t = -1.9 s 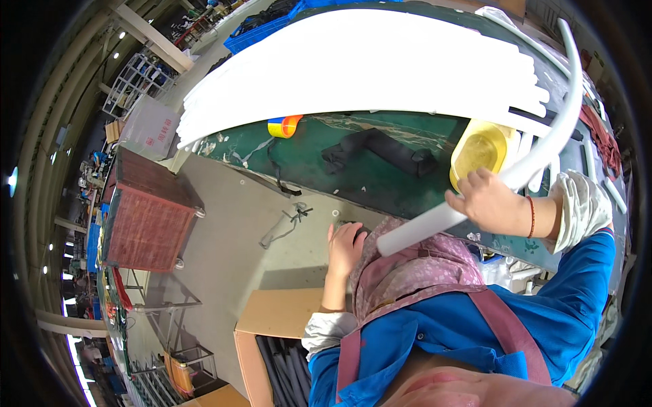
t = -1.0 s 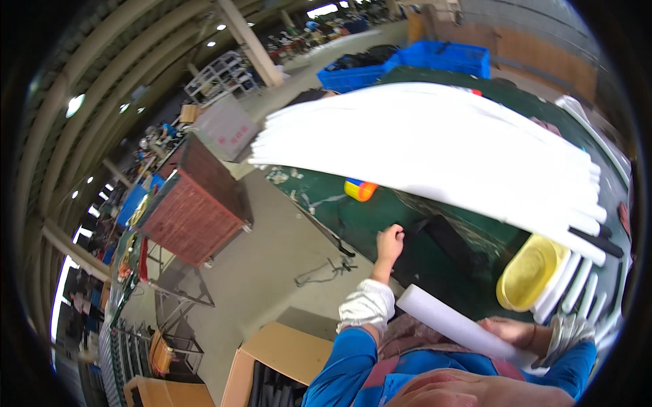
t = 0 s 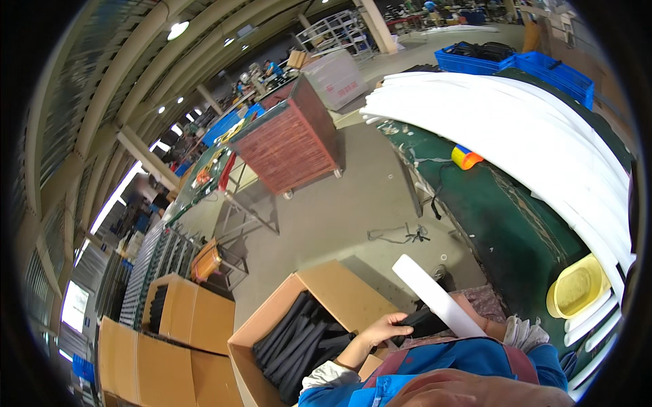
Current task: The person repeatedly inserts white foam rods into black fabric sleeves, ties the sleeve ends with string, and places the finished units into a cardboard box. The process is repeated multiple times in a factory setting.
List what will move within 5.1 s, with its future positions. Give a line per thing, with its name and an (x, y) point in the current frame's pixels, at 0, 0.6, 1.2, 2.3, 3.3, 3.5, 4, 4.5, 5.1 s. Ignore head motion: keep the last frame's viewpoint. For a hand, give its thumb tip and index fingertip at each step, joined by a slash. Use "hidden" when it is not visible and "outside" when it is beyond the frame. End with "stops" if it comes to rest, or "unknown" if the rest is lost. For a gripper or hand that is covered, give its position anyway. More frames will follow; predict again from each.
white foam rod: (443, 303) (446, 296) (445, 300) (450, 296) (447, 299) (456, 295) (448, 303) (457, 304) (463, 304)
black fabric sleeve: (423, 322) (423, 304) (432, 313) hidden (446, 275) (430, 286) (417, 255) (427, 272) (433, 250)
left hand: (410, 330)/(416, 323) (435, 300)/(439, 293) (434, 298)/(440, 288) (440, 283)/(442, 280) (447, 293)/(445, 289) (430, 285)/(429, 279) (406, 252)/(401, 257) (416, 251)/(411, 255) (429, 261)/(424, 257)
right hand: (436, 310)/(434, 309) (440, 302)/(437, 297) (440, 301)/(436, 294) (444, 288)/(446, 286) (442, 296)/(446, 292) (456, 283)/(447, 273) (445, 306)/(437, 277) (432, 278)/(439, 254) (446, 258)/(435, 255)

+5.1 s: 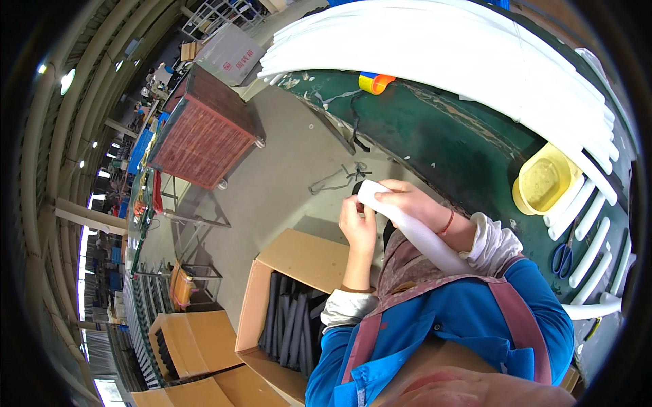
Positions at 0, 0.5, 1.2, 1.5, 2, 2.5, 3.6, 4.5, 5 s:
white foam rod: (420, 236) (431, 255) (428, 254) (428, 254) (422, 242) (425, 233) (400, 226) (393, 223) (425, 245)
black fabric sleeve: (361, 193) (363, 195) (362, 203) (360, 201) (363, 199) (357, 195) (337, 181) (324, 175) (337, 144)
left hand: (367, 201)/(360, 200) (362, 201)/(358, 202) (368, 210)/(364, 204) (377, 210)/(376, 205) (381, 207)/(381, 201) (376, 178)/(379, 173) (344, 171)/(356, 170) (333, 173)/(344, 167) (373, 175)/(377, 173)
right hand: (380, 195)/(369, 194) (381, 210)/(378, 201) (382, 224)/(384, 215) (382, 218)/(385, 203) (384, 207)/(380, 193) (384, 191)/(381, 192) (406, 235)/(409, 231) (392, 234)/(392, 220) (387, 214)/(390, 202)

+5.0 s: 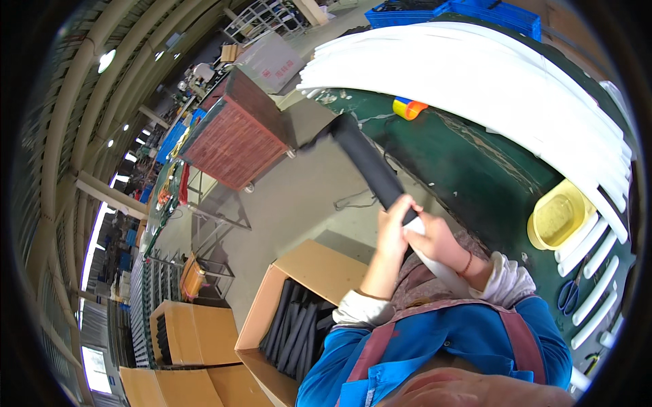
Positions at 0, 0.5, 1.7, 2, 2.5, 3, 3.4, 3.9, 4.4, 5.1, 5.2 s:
white foam rod: (438, 267) (443, 272) (446, 278) (474, 269) (534, 269) (520, 257) (457, 263) (459, 276) (477, 292) hidden hidden
black fabric sleeve: (369, 163) (386, 174) (387, 174) (427, 164) (512, 131) (504, 136) (412, 171) (406, 191) (404, 230) (436, 255) (435, 253)
left hand: (398, 196)/(402, 194) (414, 207)/(420, 213) (430, 219)/(428, 216) (411, 180)/(434, 181) (537, 230)/(535, 230) (520, 155)/(525, 153) (414, 152)/(418, 156) (392, 189)/(404, 182) (341, 195)/(339, 176) (395, 219)/(402, 215) (391, 217)/(397, 215)
right hand: (407, 234)/(411, 223) (416, 238)/(426, 208) (422, 245)/(436, 210) (453, 223)/(455, 202) (528, 237)/(524, 211) (523, 206)/(516, 199) (438, 223)/(437, 221) (419, 217)/(415, 205) (437, 233)/(419, 253) (410, 212)/(405, 218) (411, 209)/(410, 217)

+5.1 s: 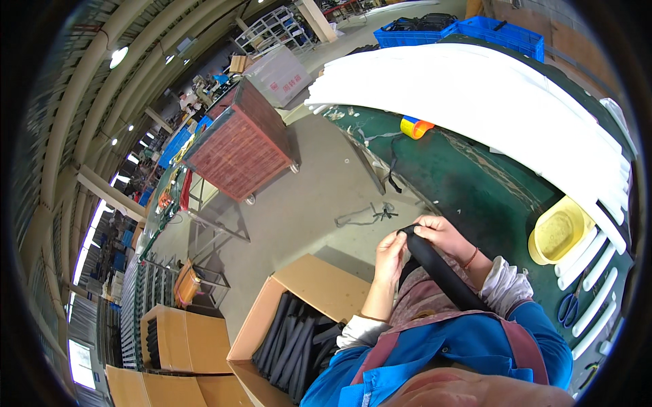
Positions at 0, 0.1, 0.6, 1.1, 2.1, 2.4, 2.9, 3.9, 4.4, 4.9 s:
white foam rod: hidden hidden hidden hidden hidden hidden hidden (485, 311) (472, 297) (458, 297)
black fabric sleeve: (440, 270) (439, 268) (437, 262) (423, 289) (436, 282) (439, 279) (444, 279) (437, 257) (407, 232) (390, 230)
left hand: (401, 234)/(408, 231) (396, 232)/(402, 230) (395, 227)/(402, 227) (404, 278)/(401, 267) (415, 274)/(416, 266) (417, 269)/(417, 260) (426, 259)/(422, 253) (396, 192)/(406, 198) (342, 190)/(368, 188) (364, 188)/(365, 191)
right hand: (416, 227)/(411, 233) (417, 225)/(416, 232) (420, 225)/(415, 225) (402, 267)/(410, 263) (421, 265)/(424, 265) (435, 255)/(431, 255) (430, 256)/(433, 251) (427, 247)/(426, 257) (433, 272)/(432, 271) (422, 274)/(422, 272)

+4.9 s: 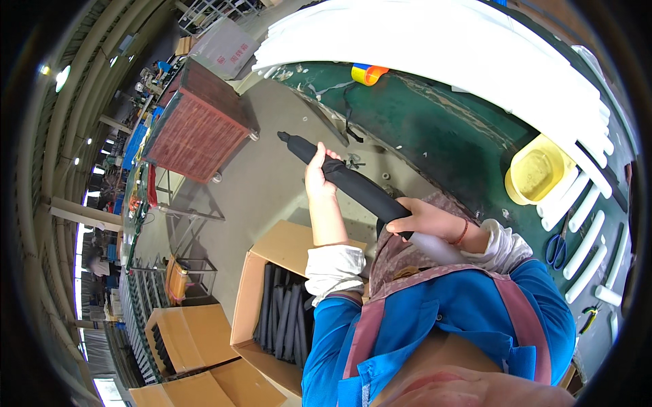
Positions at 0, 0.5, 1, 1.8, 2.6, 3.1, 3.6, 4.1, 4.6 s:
white foam rod: (436, 247) (444, 255) (444, 257) (444, 245) (475, 257) (452, 246) (458, 254) (459, 270) (468, 221)
black fabric sleeve: (351, 185) (353, 184) (347, 189) (345, 175) (337, 200) (331, 180) (327, 190) (327, 199) (308, 244)
left hand: (318, 145)/(320, 148) (304, 142)/(315, 144) (299, 146)/(300, 149) (286, 125)/(295, 130) (238, 155)/(249, 163) (257, 144)/(264, 150) (253, 153)/(258, 159) (260, 149)/(264, 154) (248, 235)/(241, 241)
right hand: (392, 228)/(392, 225) (405, 241)/(404, 231) (403, 239)/(404, 222) (390, 215)/(391, 224) (423, 248)/(424, 253) (395, 224)/(403, 230) (425, 244)/(420, 249) (421, 249)/(427, 258) (499, 221)/(493, 204)

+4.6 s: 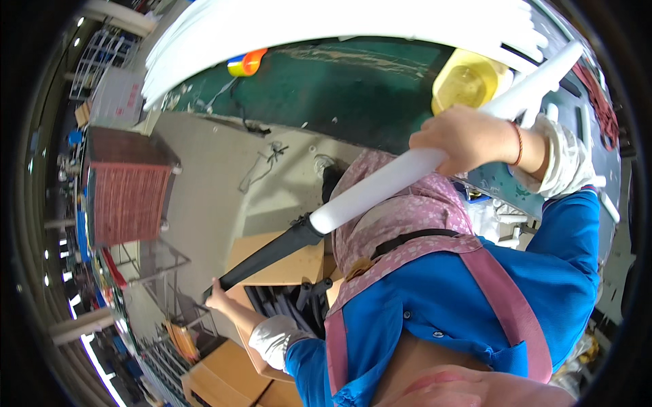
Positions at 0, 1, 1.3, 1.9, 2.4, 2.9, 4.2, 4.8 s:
white foam rod: (407, 170) (305, 104) (295, 102) (310, 109) (334, 110) (341, 118) (555, 96) (553, 127)
black fabric sleeve: (267, 253) (320, 221) (320, 220) (319, 219) (320, 217) (355, 252) (347, 242) (328, 170)
blue-handled scissors: (519, 153) (519, 153) (515, 155) (441, 200) (380, 194) (403, 213) (514, 159) (514, 159)
left hand: (209, 274)/(207, 283) (307, 171)/(315, 164) (303, 166)/(311, 160) (317, 176)/(316, 172) (332, 192)/(328, 187) (321, 174)/(353, 158) (308, 224)/(357, 203) (334, 173)/(291, 143)
right hand: (441, 167)/(426, 149) (517, 149)/(531, 137) (517, 154)/(524, 146) (414, 201)/(408, 169) (362, 209)/(361, 174) (398, 226)/(386, 211) (530, 102)/(538, 98) (366, 201)/(340, 159)

